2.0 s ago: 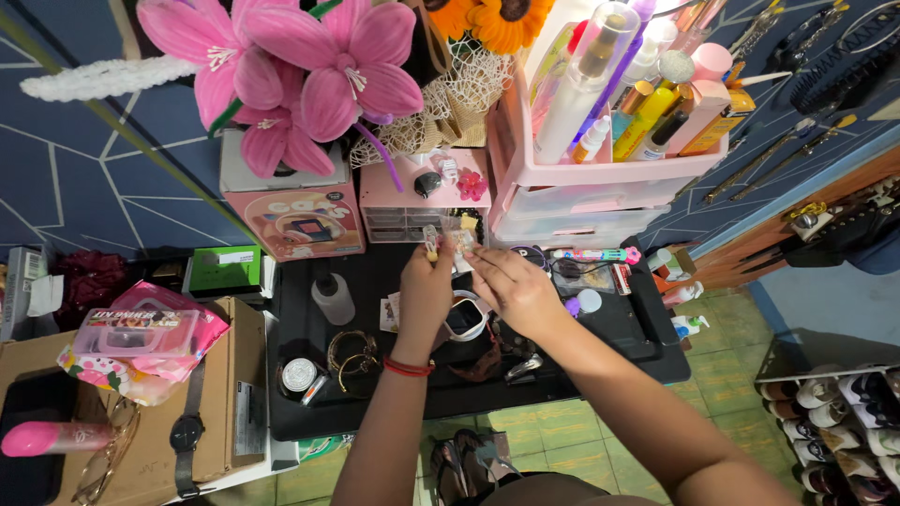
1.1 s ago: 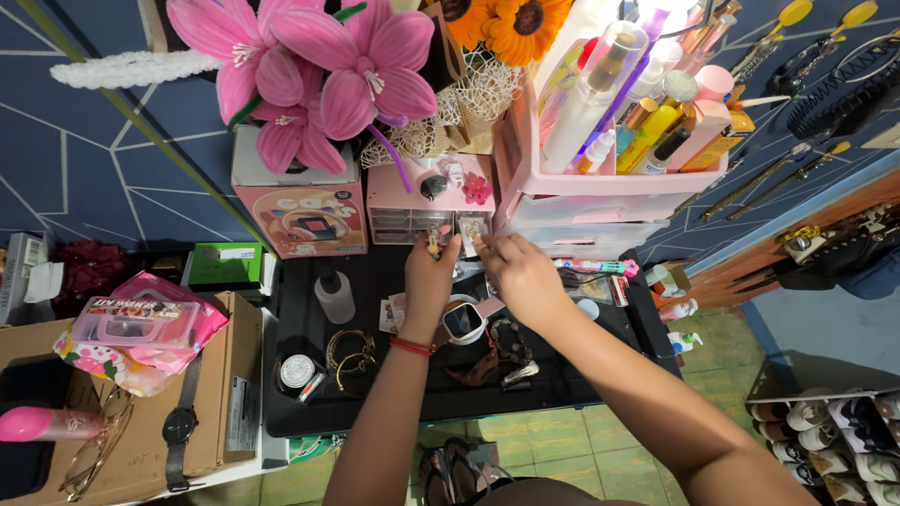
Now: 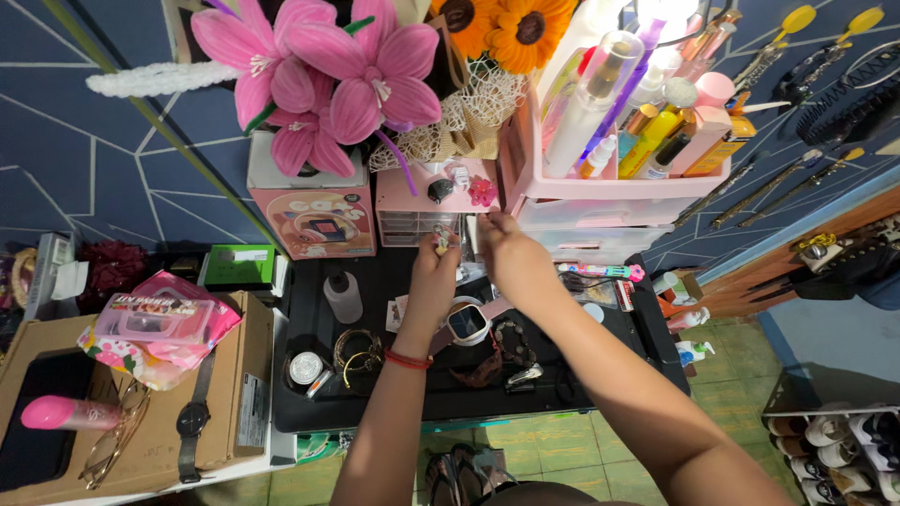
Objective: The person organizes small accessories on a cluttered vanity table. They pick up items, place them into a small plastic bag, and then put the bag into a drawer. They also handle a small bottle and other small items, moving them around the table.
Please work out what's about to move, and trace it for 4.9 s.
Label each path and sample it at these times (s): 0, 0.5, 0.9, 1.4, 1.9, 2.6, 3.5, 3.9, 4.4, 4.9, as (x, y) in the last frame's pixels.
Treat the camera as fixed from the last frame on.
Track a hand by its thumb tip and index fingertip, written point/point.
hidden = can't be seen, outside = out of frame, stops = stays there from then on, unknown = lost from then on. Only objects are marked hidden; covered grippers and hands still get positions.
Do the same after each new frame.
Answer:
bunch of small trinkets and jewelry: (442, 240) (420, 250) (413, 221) (414, 222) (415, 270) (407, 276) (411, 231) (394, 229) (391, 233) (407, 236)
clear mini drawer with colorful jewelry: (439, 221) (439, 221) (439, 223) (440, 226) (434, 240) stops
small black accessory with white tag: hidden hidden hidden hidden hidden hidden hidden hidden (450, 220) (430, 216)
left hand: (456, 245)/(452, 239) (435, 246)/(429, 251) (432, 212)/(433, 221) (437, 212)/(437, 220) (443, 264)/(440, 267) (428, 269)/(426, 271) (430, 221)/(421, 219) (414, 216)/(406, 218) (410, 216)/(403, 220) (429, 226)/(413, 231)
right hand: (491, 249)/(483, 218) (475, 274)/(474, 253) (473, 261)/(471, 235) (488, 254)/(477, 219) (481, 232)/(474, 219) (440, 241)/(437, 228) (447, 217)/(435, 206) (444, 230)/(438, 220) (440, 233)/(452, 219) (442, 218)/(433, 204)

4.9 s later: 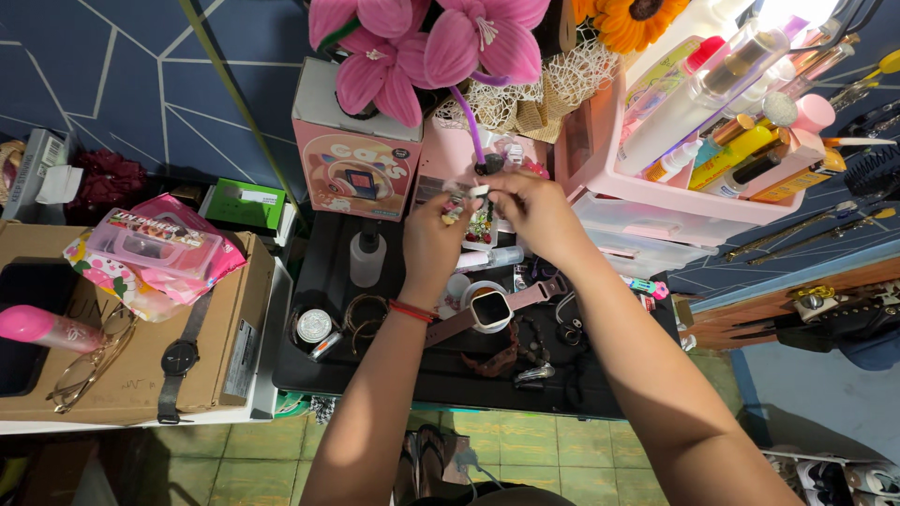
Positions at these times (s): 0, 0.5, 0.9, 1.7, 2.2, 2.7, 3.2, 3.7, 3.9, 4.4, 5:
bunch of small trinkets and jewelry: (451, 209) (437, 210) (437, 209) (436, 209) (434, 210) (432, 210) (433, 213) (434, 217) (434, 216) (436, 216) (476, 230)
small black accessory with white tag: (482, 193) (466, 188) (464, 186) (463, 184) (463, 183) (465, 189) (461, 186) (458, 187) (458, 188) (461, 188) (482, 207)
silver chain bracelet: hidden hidden hidden hidden hidden hidden hidden (501, 181) (508, 174) (518, 169) (582, 213)
left hand: (479, 203)/(458, 205) (467, 195)/(455, 206) (462, 197)/(450, 206) (457, 195)/(455, 204) (461, 194)/(458, 204) (460, 194)/(457, 205) (458, 196)/(457, 207) (457, 196)/(454, 205) (456, 196)/(454, 208) (460, 198)/(456, 211) (469, 236)/(470, 212)
right hand: (495, 197)/(489, 180) (487, 219)/(491, 210) (487, 215)/(486, 204) (484, 231)/(487, 215) (497, 204)/(497, 193) (485, 228)/(485, 213) (488, 222)/(491, 209) (501, 193)/(513, 182) (507, 185)/(518, 169) (543, 156)/(527, 162) (619, 193)/(583, 176)

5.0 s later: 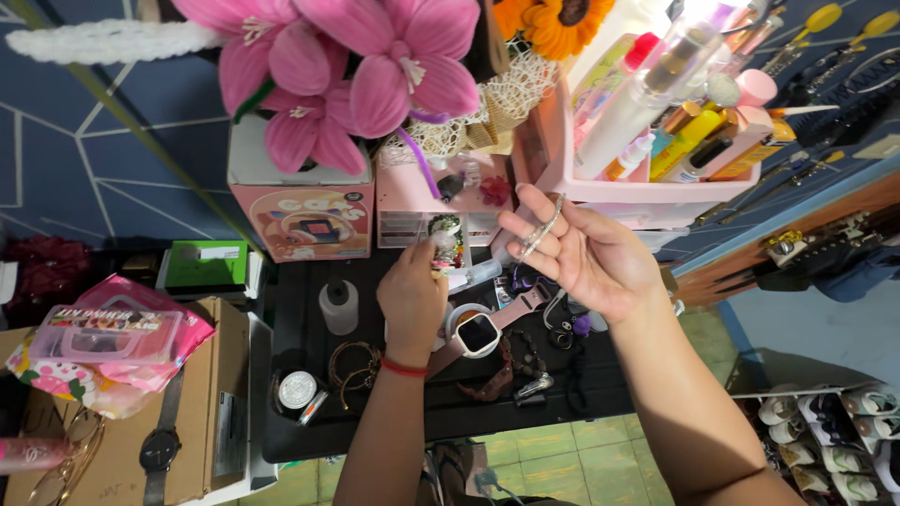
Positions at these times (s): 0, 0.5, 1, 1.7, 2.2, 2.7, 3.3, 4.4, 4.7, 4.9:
bunch of small trinkets and jewelry: (440, 257) (435, 254) (427, 253) (427, 257) (430, 254) (426, 257) (420, 256) (402, 258) stops
silver chain bracelet: (540, 231) (513, 254) hidden hidden (578, 242) (554, 224) (477, 234) hidden hidden hidden
left hand: (434, 265)/(430, 241) (436, 265)/(431, 230) (431, 263)/(429, 233) (437, 253)/(427, 234) (440, 253)/(428, 231) (439, 251)/(425, 234) (436, 246)/(427, 232) (427, 240)/(421, 246) stops
right hand: (573, 203)/(533, 193) (510, 257)/(507, 247) (490, 246)/(489, 240) (516, 270)/(508, 260) (618, 228)/(574, 211) (570, 236)/(553, 206) (481, 230)/(470, 222) (454, 263)/(452, 254) (449, 255)/(451, 250) (456, 246)/(458, 241)

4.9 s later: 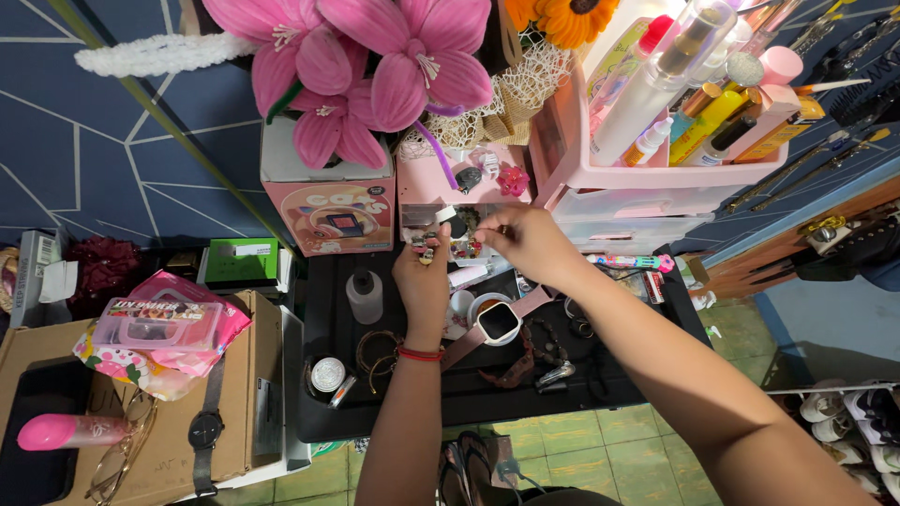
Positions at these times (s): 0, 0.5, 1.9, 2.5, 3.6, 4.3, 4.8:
bunch of small trinkets and jewelry: (425, 249) (424, 249) (416, 255) (416, 255) (416, 255) (425, 255) (446, 216)
small black accessory with white tag: (451, 219) (449, 219) (443, 220) (444, 220) (442, 220) (454, 221) (474, 214)
left hand: (446, 231)/(441, 240) (445, 229)/(443, 244) (439, 232)/(434, 224) (438, 230)/(435, 224) (437, 229)/(434, 223) (450, 236)/(452, 242) (469, 212)/(451, 220)
right hand: (480, 236)/(482, 231) (498, 228)/(492, 229) (479, 248)/(475, 239) (486, 226)/(481, 217) (461, 254)/(456, 240) (461, 237)/(459, 213) (478, 229)/(489, 207)

